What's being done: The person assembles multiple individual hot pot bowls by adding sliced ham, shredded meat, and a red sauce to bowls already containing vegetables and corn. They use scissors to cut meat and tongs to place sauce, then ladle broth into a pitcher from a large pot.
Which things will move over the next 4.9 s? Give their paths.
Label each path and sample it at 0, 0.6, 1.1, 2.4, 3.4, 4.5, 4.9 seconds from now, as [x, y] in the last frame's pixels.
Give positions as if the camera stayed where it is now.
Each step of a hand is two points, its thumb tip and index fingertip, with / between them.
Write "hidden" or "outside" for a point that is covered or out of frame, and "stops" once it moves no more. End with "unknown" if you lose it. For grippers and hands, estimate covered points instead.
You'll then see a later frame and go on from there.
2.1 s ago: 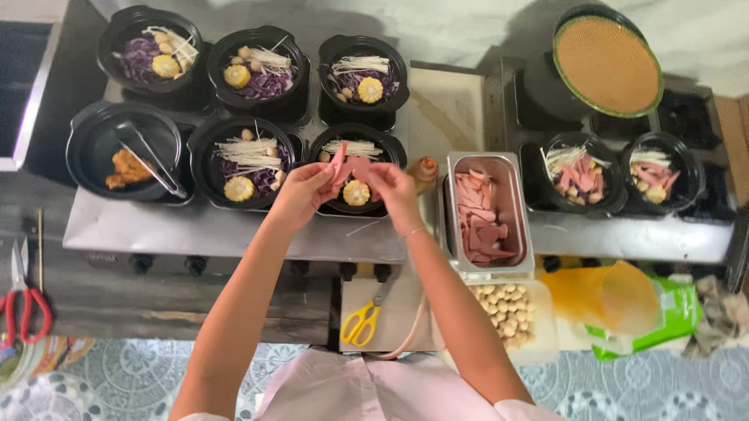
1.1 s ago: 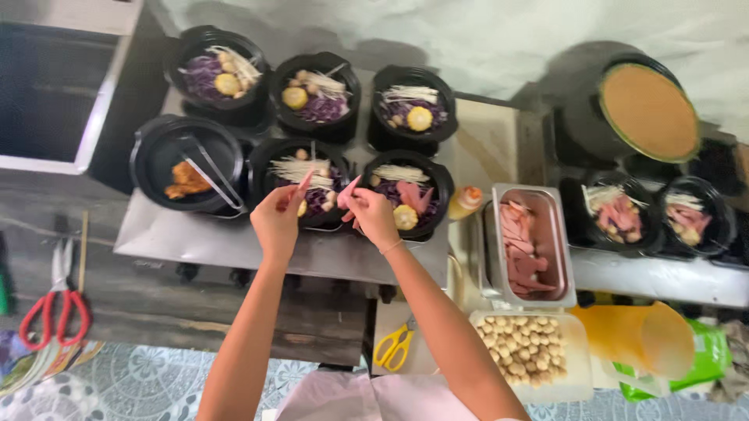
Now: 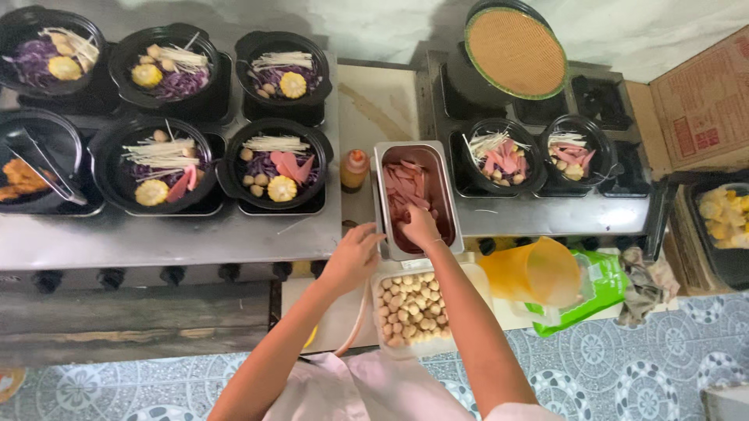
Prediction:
handful of pink ham slices: [412, 210] [418, 212] [242, 174] [131, 177] [412, 233] hidden hidden
clear plastic tub of meatballs: [424, 308] [424, 308] [424, 308] [424, 308] [424, 308] [424, 308] [426, 323]
left hand: [375, 257]/[382, 235] [349, 245]/[353, 228] [239, 181]/[244, 170] [120, 178]/[127, 174] [372, 259]/[363, 235] [378, 262]/[371, 259] [361, 304]/[353, 292]
right hand: [395, 220]/[397, 208] [421, 201]/[420, 198] [251, 167]/[248, 155] [209, 159]/[204, 141] [414, 234]/[427, 218] [427, 346]/[432, 338] [445, 367]/[449, 357]

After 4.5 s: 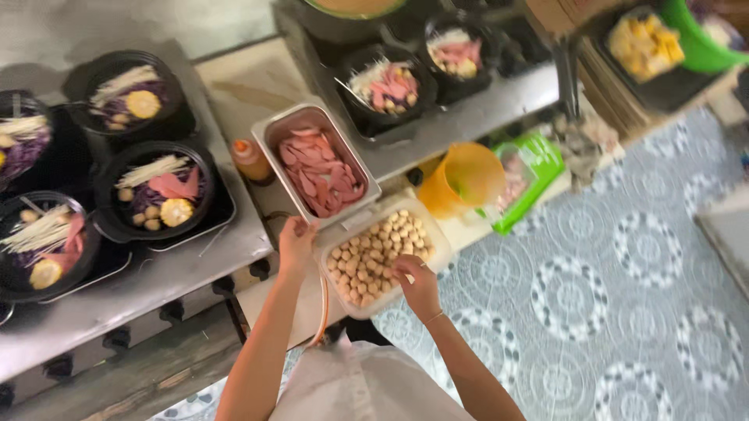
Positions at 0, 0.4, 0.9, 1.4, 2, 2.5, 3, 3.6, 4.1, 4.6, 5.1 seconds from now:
clear plastic tub of meatballs: [379, 256] [380, 254] [387, 262] [385, 273] [370, 271] [368, 240] stops
white printed order receipt: hidden hidden [357, 228] [357, 228] [363, 236] [410, 232] [437, 205] [470, 192] [464, 190] [460, 188] [465, 183]
left hand: [317, 220]/[311, 220] [320, 265]/[308, 257] [333, 306]/[319, 295] [336, 316]/[324, 311] [330, 294]/[317, 288] [318, 263]/[302, 254] [414, 211]/[416, 216] [451, 196]/[453, 195] [446, 208]/[444, 189] [452, 217]/[446, 193] [456, 210]/[450, 191]
right hand: [394, 274]/[396, 266] [421, 286]/[420, 275] [440, 263]/[437, 255] [372, 225]/[373, 221] [376, 242]/[373, 231] [433, 221]/[420, 209] [464, 191]/[454, 192] [502, 191]/[495, 187] [495, 191]/[488, 185] [494, 186]/[485, 179] [498, 183]/[489, 175]

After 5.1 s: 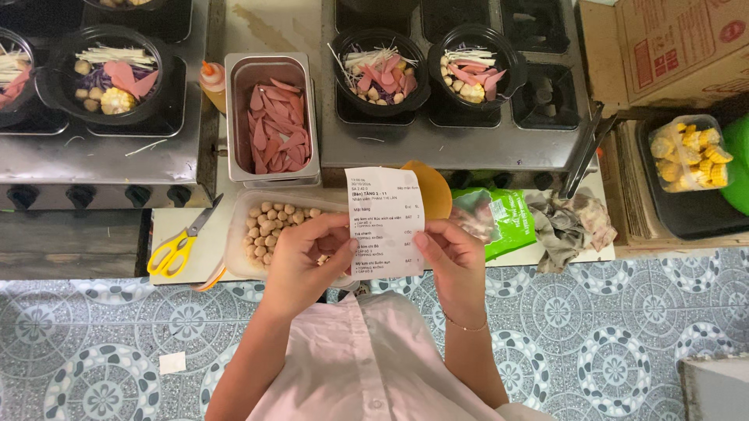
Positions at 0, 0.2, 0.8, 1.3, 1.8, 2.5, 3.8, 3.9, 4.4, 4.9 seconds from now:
white printed order receipt: [385, 223] [385, 222] [383, 217] [381, 219] [377, 223] [345, 227] [338, 221] [317, 224] [191, 234] hidden
green bag of sliced meat: [490, 220] [490, 220] [490, 220] [490, 220] [480, 222] [474, 228] [470, 223] [471, 225] [532, 230] [226, 219]
left hand: [354, 246]/[358, 223] [354, 245]/[360, 224] [349, 241]/[354, 214] [355, 244]/[357, 213] [352, 252]/[350, 219] [326, 257]/[321, 227] [317, 250]/[310, 224] [296, 256]/[290, 229] [182, 240]/[183, 238] [136, 244]/[156, 219]
right hand: [420, 239]/[415, 227] [420, 240]/[415, 225] [408, 245]/[409, 227] [500, 257]/[499, 256] [473, 223]/[469, 218] [476, 231]/[467, 222] [481, 220]/[474, 207] [485, 224]/[477, 209] [569, 264]/[582, 219] [315, 241]/[317, 229]

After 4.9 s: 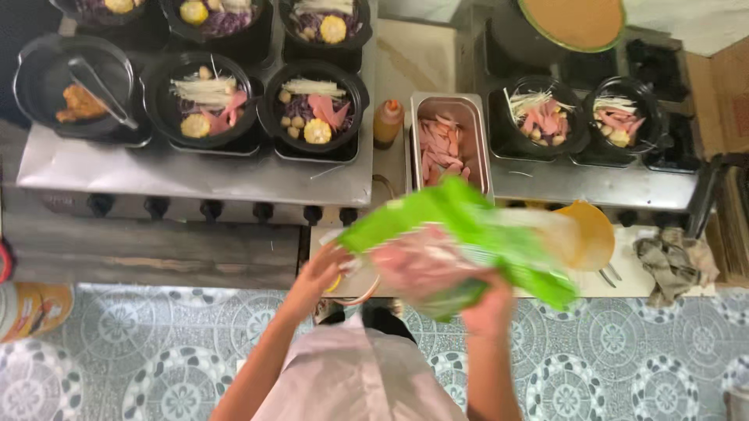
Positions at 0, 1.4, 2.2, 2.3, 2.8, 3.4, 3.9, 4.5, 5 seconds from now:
green bag of sliced meat: [445, 249] [232, 243] [244, 268] [246, 267] [241, 266] [245, 266] [240, 269] [227, 266] [227, 266]
bunch of raw meat strips: hidden hidden hidden hidden hidden hidden [316, 268] [324, 115] [321, 114]
left hand: [337, 264]/[342, 241] [172, 225]/[176, 217] [199, 232]/[177, 219] [201, 231]/[178, 218] [206, 236]/[181, 216] [196, 235]/[196, 216] [200, 242]/[186, 221] [223, 236]/[218, 216] [222, 241]/[219, 226]
right hand: [483, 269]/[482, 258] [226, 249]/[225, 254] [212, 261]/[212, 267] [212, 263]/[211, 268] [216, 263]/[212, 264] [257, 266]/[264, 260] [317, 275]/[325, 278] [334, 113]/[329, 104] [323, 120]/[330, 104]

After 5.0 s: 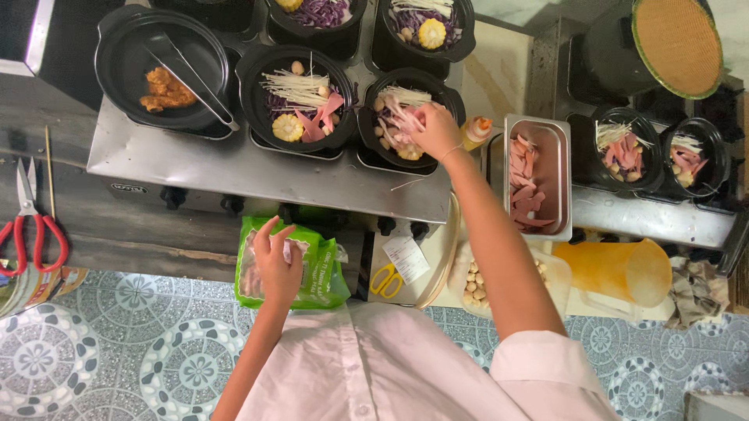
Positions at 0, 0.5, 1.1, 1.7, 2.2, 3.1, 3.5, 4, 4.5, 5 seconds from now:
red-handled scissors: [29, 221] [29, 221] [23, 215] [3, 247] [372, 210] [473, 244] [432, 221] [429, 189] [426, 186] [418, 189]
bunch of raw meat strips: [401, 122] [404, 128] [409, 130] [409, 130] [409, 130] [409, 132] [420, 131] [409, 133] stops
left hand: [293, 244]/[292, 229] [313, 223]/[313, 208] [96, 231]/[48, 224] [14, 267]/[29, 281] [348, 269]/[344, 274] [377, 125]/[382, 114] [393, 129]/[394, 123] [382, 146]/[382, 140] [406, 137]/[400, 141] [403, 146]/[399, 142]
right hand: [405, 128]/[414, 113] [415, 135]/[419, 122] [353, 200]/[356, 204] [324, 246]/[323, 245] [348, 225]/[378, 184] [462, 255]/[461, 220] [425, 226]/[419, 208] [418, 182]/[411, 190] [416, 181]/[413, 188] [407, 182]/[410, 205]

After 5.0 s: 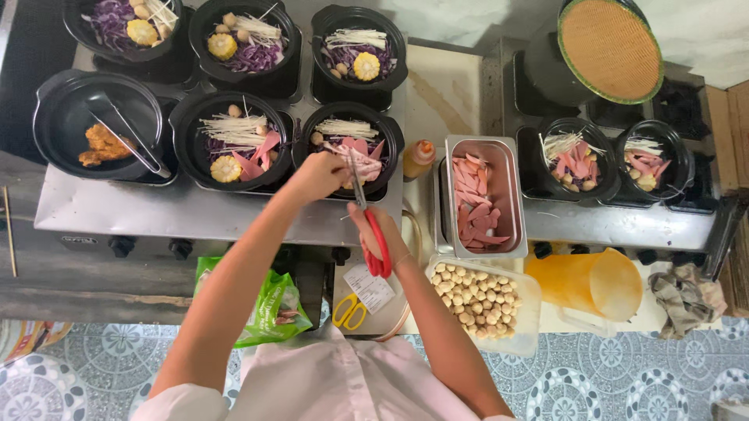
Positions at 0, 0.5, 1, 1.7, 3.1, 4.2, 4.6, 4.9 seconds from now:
green bag of sliced meat: [260, 304] [260, 304] [260, 304] [260, 304] [260, 304] [260, 304] [242, 290] [237, 292]
red-handled scissors: [364, 215] [361, 222] [368, 214] [393, 234] [367, 214] [389, 283] [337, 312] [312, 280]
left hand: [350, 173]/[347, 170] [338, 167]/[336, 177] [341, 159]/[342, 158] [347, 146]/[340, 144] [342, 157]/[342, 160] [317, 240]/[319, 238] [261, 296]/[253, 302] [240, 309]/[236, 308]
right hand: [354, 209]/[363, 231] [348, 213]/[355, 235] [354, 207]/[359, 229] [382, 228]/[376, 231] [353, 197]/[355, 223] [365, 273]/[371, 272] [330, 311]/[339, 296] [306, 293]/[297, 266]

